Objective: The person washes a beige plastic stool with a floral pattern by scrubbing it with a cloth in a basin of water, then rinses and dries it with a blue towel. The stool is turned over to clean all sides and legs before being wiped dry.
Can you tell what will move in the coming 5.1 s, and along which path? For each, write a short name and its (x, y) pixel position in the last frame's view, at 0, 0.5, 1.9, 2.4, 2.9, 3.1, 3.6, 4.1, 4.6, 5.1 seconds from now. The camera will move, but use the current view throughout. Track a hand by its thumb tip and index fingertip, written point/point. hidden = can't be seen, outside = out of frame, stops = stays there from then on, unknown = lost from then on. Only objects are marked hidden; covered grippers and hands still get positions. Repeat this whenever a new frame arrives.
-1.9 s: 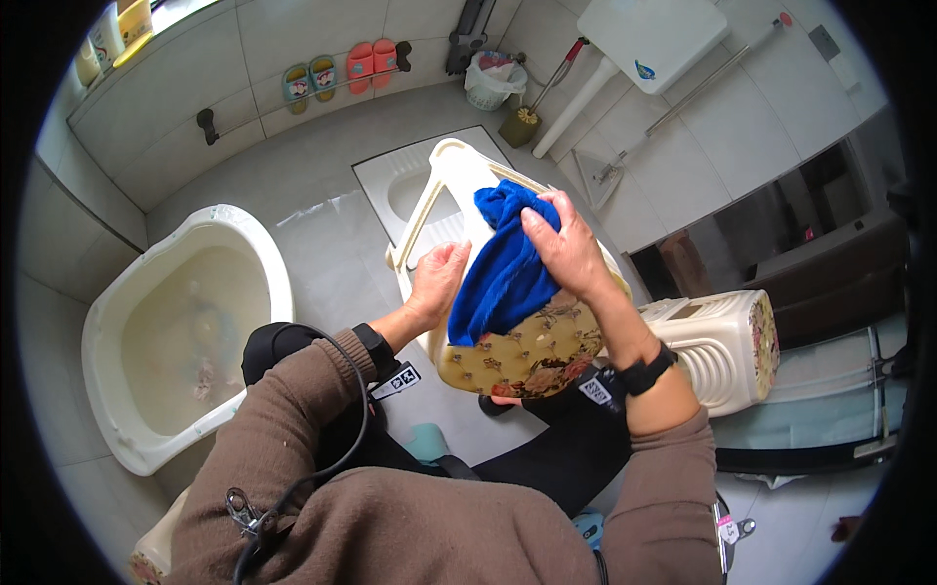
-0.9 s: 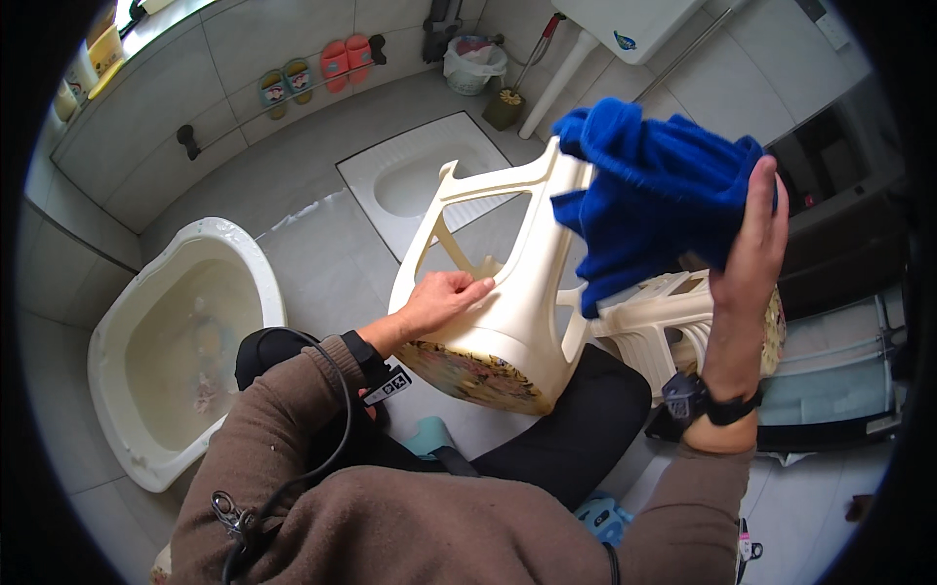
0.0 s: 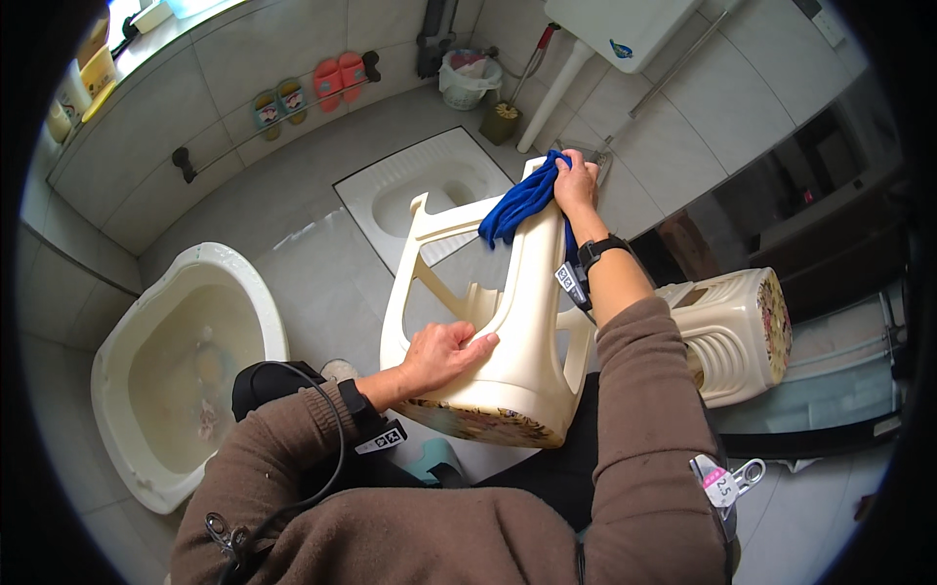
blue towel: (524, 202) (497, 306) (541, 204) (515, 271) (525, 231) (515, 251) (534, 304) (537, 252) (594, 197) (548, 265)
left hand: (493, 340)/(465, 355) (481, 338)/(459, 357) (484, 337)/(456, 363) (482, 343)/(456, 360) (487, 339)/(463, 361) (478, 329)/(461, 355) (474, 334)/(459, 356) (458, 297)/(466, 323) (457, 296)/(457, 327) (440, 296)/(452, 319)
right hand: (557, 159)/(566, 152) (505, 312)/(514, 294) (526, 227)/(536, 211) (501, 303)/(515, 272) (534, 177)/(556, 173) (517, 228)/(542, 216) (567, 257)/(579, 230) (548, 270)/(555, 250) (612, 143)/(626, 127) (564, 262)/(567, 248)

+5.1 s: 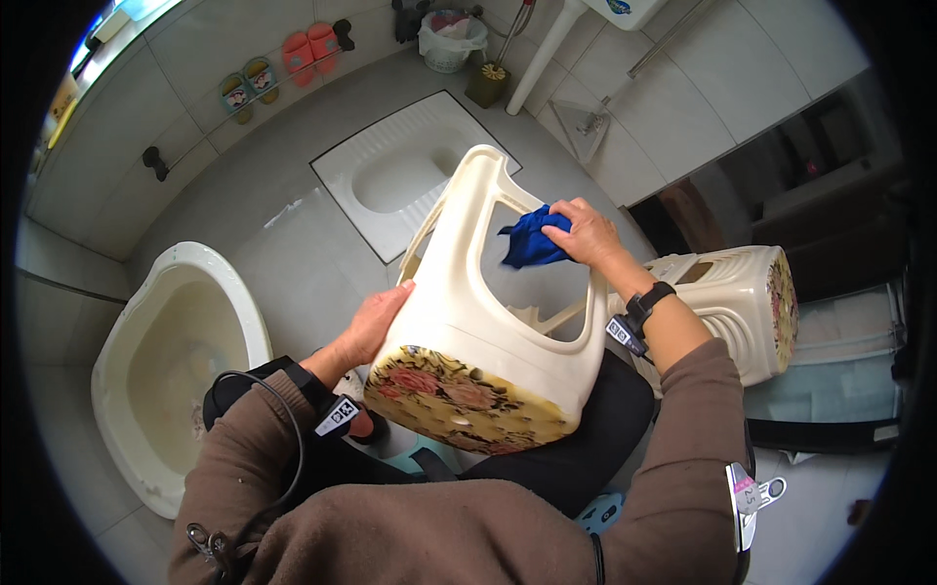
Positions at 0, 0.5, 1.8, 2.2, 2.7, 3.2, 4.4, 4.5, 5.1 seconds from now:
beige plastic stool with floral seat: (493, 310) (496, 317) (499, 316) (501, 315) (497, 322) (505, 316) (488, 283) (485, 287) (524, 314)
blue towel: (534, 238) (615, 240) (548, 337) (591, 284) (578, 333) (435, 298) (592, 263) (597, 257) (535, 262)
left hand: (411, 281)/(428, 303) (422, 288)/(430, 315) (414, 278)/(431, 293) (410, 268)/(425, 288) (416, 260)/(433, 279) (437, 273)/(452, 266) (399, 288)/(400, 279) (398, 297)/(395, 274) (480, 288)/(486, 277)
right hand: (552, 235)/(555, 219) (615, 186)/(619, 175) (547, 372)/(563, 344) (605, 256)/(620, 246) (603, 325)/(614, 324) (442, 296)/(464, 267) (621, 261)/(583, 263) (627, 258)/(587, 254) (562, 263)/(557, 251)

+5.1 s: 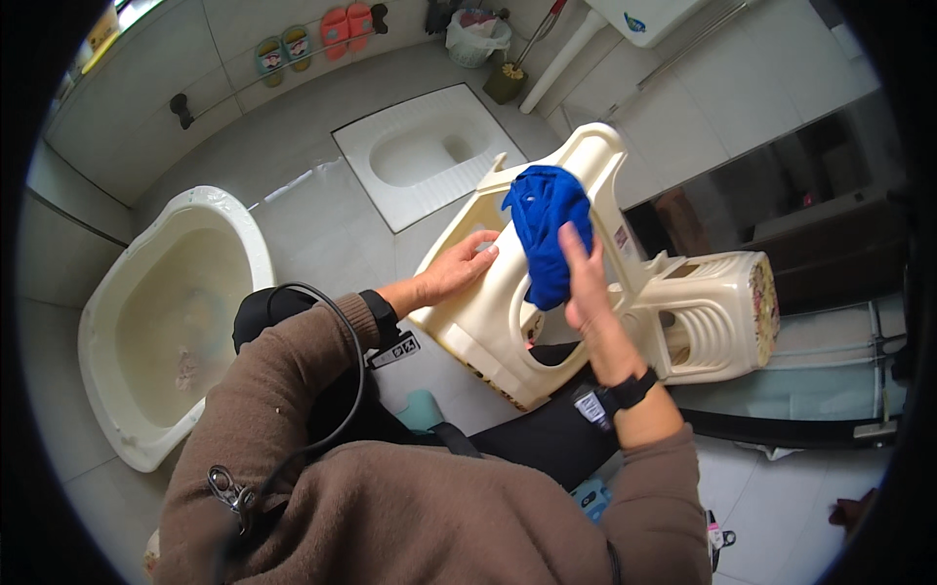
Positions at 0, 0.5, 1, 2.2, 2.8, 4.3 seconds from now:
beige plastic stool with floral seat: (530, 278) (492, 281) (490, 279) (463, 174) (436, 232) (458, 281)
blue towel: (548, 227) (514, 207) (536, 151) (469, 252) (567, 304) (472, 168)
left hand: (495, 249)/(498, 243) (494, 271)/(490, 255) (485, 246)/(494, 244) (421, 168)/(444, 194) (401, 203)/(426, 212) (436, 253)/(433, 285)
right hand: (573, 226)/(566, 222) (529, 213)/(551, 199) (539, 162)/(563, 152) (478, 255)/(492, 233) (572, 289)/(586, 274) (504, 147)/(531, 129)

